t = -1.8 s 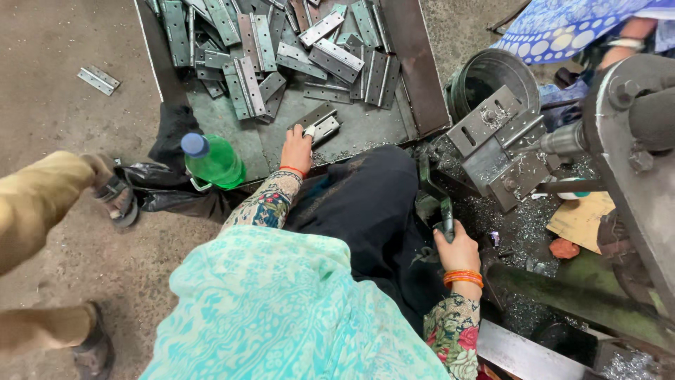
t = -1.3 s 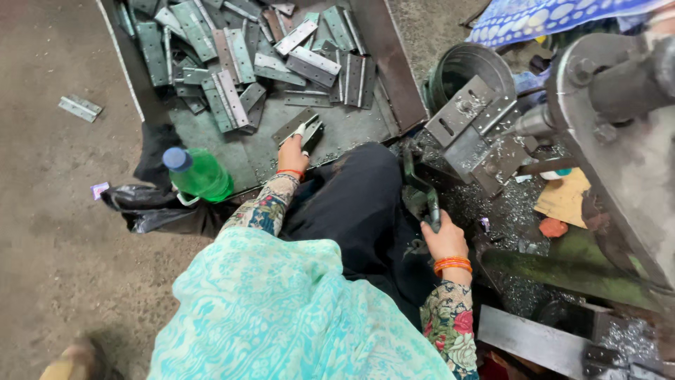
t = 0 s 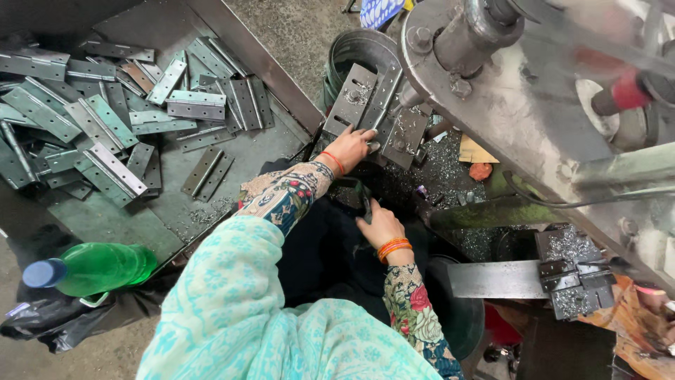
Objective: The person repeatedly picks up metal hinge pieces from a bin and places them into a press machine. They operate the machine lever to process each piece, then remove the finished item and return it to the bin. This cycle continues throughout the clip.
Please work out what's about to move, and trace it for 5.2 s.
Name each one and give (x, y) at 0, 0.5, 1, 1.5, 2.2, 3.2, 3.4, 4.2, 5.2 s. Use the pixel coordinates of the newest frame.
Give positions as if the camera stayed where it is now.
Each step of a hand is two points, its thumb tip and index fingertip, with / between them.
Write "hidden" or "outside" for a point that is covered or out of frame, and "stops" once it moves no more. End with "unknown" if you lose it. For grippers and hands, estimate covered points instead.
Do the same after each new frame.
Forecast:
steel hinge: (370, 138) (377, 122) (383, 109) (381, 108) (386, 98) (383, 97) (376, 124) (386, 144) (377, 129)
dark metal machine lever: (363, 190) (354, 205) (358, 193) (358, 189) (361, 188) stops
left hand: (361, 153)/(368, 148) (365, 161)/(370, 141) (367, 138)/(365, 132) (371, 135)/(370, 132) (376, 133)/(372, 122) (369, 132)/(367, 125) (359, 155)/(357, 151) (371, 135)/(366, 125) (359, 155)/(361, 145)
right hand: (358, 219)/(374, 196) (344, 238)/(360, 220) (349, 232)/(367, 210) (360, 217)/(374, 201) (362, 215)/(374, 202) (358, 223)/(370, 208) (359, 219)/(370, 204) (388, 184)/(402, 166) (357, 225)/(375, 198)

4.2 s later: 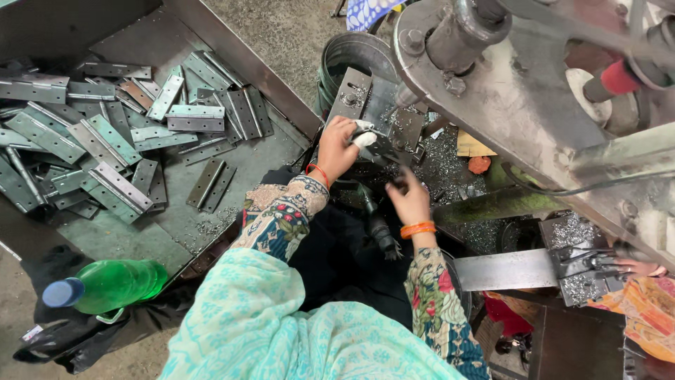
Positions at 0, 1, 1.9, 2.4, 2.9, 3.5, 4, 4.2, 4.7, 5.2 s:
steel hinge: (384, 148) (373, 132) (374, 125) (373, 118) (376, 109) (377, 95) stops
brownish steel hinge: (211, 185) (211, 185) (211, 185) (211, 185) (211, 185) (211, 185) (211, 185) (211, 185) (226, 184) (328, 131)
dark metal machine lever: (365, 193) (366, 194) (364, 194) (358, 205) (355, 211) (358, 199) (364, 196) (360, 188) stops
left hand: (368, 140)/(362, 130) (358, 160)/(360, 149) (360, 150)/(358, 148) (365, 146)/(363, 140) (371, 138)/(368, 136) (369, 128)/(365, 123) (346, 127)/(339, 120) (260, 159)/(255, 152) (225, 188)/(205, 166) (318, 119)/(308, 95)
right hand: (389, 186)/(402, 168) (361, 229)/(378, 201) (364, 226)/(377, 207) (355, 240)/(368, 220) (348, 241)/(365, 220) (351, 235)/(366, 211) (362, 227)/(373, 208) (367, 216)/(377, 203) (365, 217)/(375, 200) (360, 219)/(371, 201)

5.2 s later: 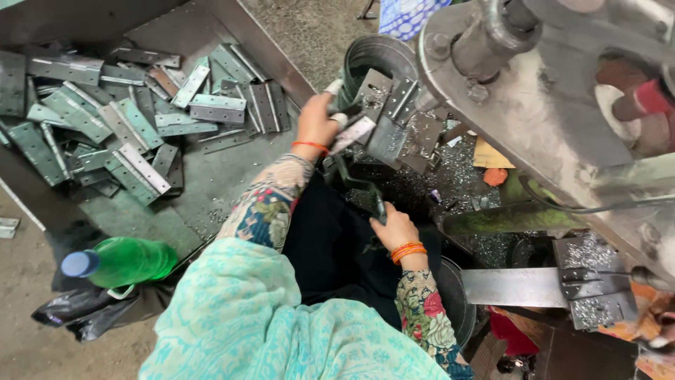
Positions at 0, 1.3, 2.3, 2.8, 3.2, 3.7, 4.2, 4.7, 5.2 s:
brownish steel hinge: (351, 129) (393, 130) (395, 123) (401, 111) (401, 108) (398, 107) (405, 97) (392, 112) (390, 136)
dark metal machine lever: (376, 191) (377, 186) (365, 206) (372, 196) (377, 192) (368, 203) (369, 200) (373, 200) (379, 194)
left hand: (340, 116)/(334, 91) (383, 160)/(377, 142) (381, 148)/(381, 136) (386, 136)/(387, 132) (382, 137)/(384, 133) (387, 140)/(385, 133) (391, 129)/(389, 123) (380, 141)/(378, 134) (375, 163)/(373, 155)
right hand: (371, 219)/(384, 204) (375, 217)/(388, 201) (356, 241)/(374, 224) (366, 230)/(382, 207) (373, 218)/(388, 201) (359, 235)/(375, 218) (361, 233)/(379, 214) (370, 223)/(383, 209) (372, 214)/(385, 200)

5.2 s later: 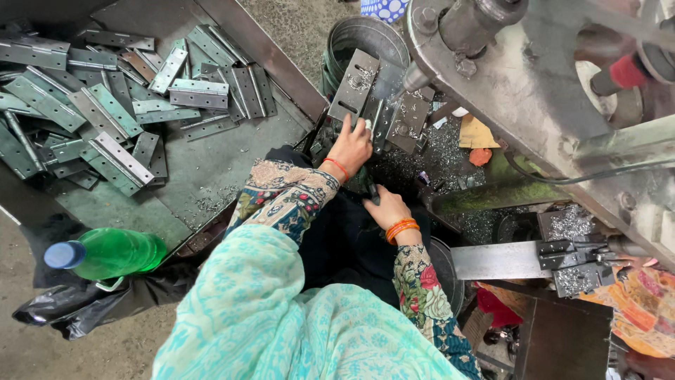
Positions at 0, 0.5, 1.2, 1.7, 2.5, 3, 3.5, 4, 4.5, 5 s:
brownish steel hinge: (378, 120) (392, 133) (372, 122) (379, 112) (378, 95) (379, 98) (386, 92) (392, 86) (386, 81) (386, 81)
dark steel hinge: (209, 127) (209, 127) (209, 127) (209, 127) (209, 127) (209, 127) (209, 127) (209, 127) (209, 127) (223, 136)
dark metal machine lever: (369, 180) (366, 179) (366, 179) (358, 187) (360, 183) (363, 180) (364, 184) (359, 198) (345, 177) (347, 173)
left hand: (363, 150)/(361, 142) (376, 124)/(375, 111) (363, 154)/(360, 138) (361, 142)/(361, 136) (366, 124)/(365, 118) (369, 124)/(368, 119) (374, 123)/(372, 116) (382, 115)/(380, 103) (287, 114)/(280, 105) (222, 150)/(220, 140)
right hand: (363, 201)/(376, 186) (403, 157)/(415, 143) (367, 170)/(376, 145) (348, 226)/(364, 206) (352, 216)/(366, 200) (365, 203)/(376, 186) (359, 214)/(373, 196) (352, 222)/(367, 207) (362, 204)/(374, 186) (364, 203)/(376, 185)

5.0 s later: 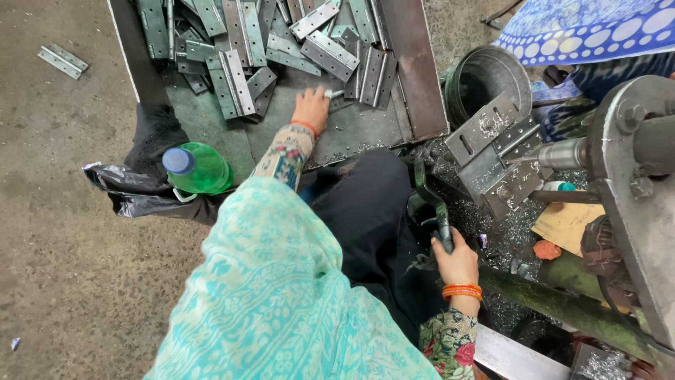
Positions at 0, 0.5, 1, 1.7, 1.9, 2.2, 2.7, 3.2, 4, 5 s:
dark steel hinge: (331, 102) (331, 151) (400, 103) (477, 179) (484, 171) (489, 164) (497, 158) (501, 152) (510, 144) (484, 167)
dark metal machine lever: (440, 206) (444, 211) (444, 215) (449, 220) (448, 218) (433, 226) (444, 221) (437, 223) (442, 220) (447, 221)
left hand: (321, 113)/(324, 103) (318, 151)/(320, 131) (392, 108)/(401, 86) (452, 201)/(456, 176) (457, 187)/(464, 171) (457, 184)/(465, 171) (470, 172)/(471, 164) (476, 168)/(476, 162) (485, 162)/(493, 148) (451, 189)/(450, 179)
right hand: (433, 239)/(452, 227) (434, 238)/(452, 227) (428, 242)/(448, 228) (426, 242)/(448, 228) (424, 242)/(449, 227) (405, 250)/(432, 236) (428, 241)/(447, 231) (415, 248)/(436, 233) (428, 240)/(446, 231) (428, 237)/(441, 229)

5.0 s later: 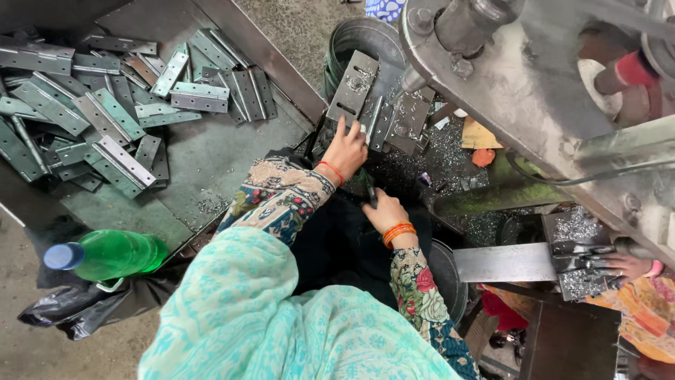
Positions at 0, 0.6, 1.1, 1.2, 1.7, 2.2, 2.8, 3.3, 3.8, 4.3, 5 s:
dark steel hinge: (376, 121) (374, 130) (402, 129) (388, 132) (381, 125) (385, 120) (384, 107) (384, 106) (387, 103) (389, 97) (392, 98)
left hand: (360, 154)/(356, 146) (368, 130)/(364, 125) (362, 116)/(360, 100) (362, 117)/(360, 100) (372, 155)/(368, 138) (369, 145)/(372, 133) (371, 131)/(369, 126) (369, 131)/(367, 129) (374, 127)/(373, 122) stops
right hand: (363, 204)/(374, 191) (377, 187)/(389, 173) (416, 147)/(424, 140) (395, 159)/(400, 147) (370, 201)/(388, 176) (364, 221)/(382, 197) (367, 210)/(382, 190) (366, 205)/(381, 189) (355, 225)/(372, 207) (360, 219)/(374, 199) (360, 225)/(375, 204)

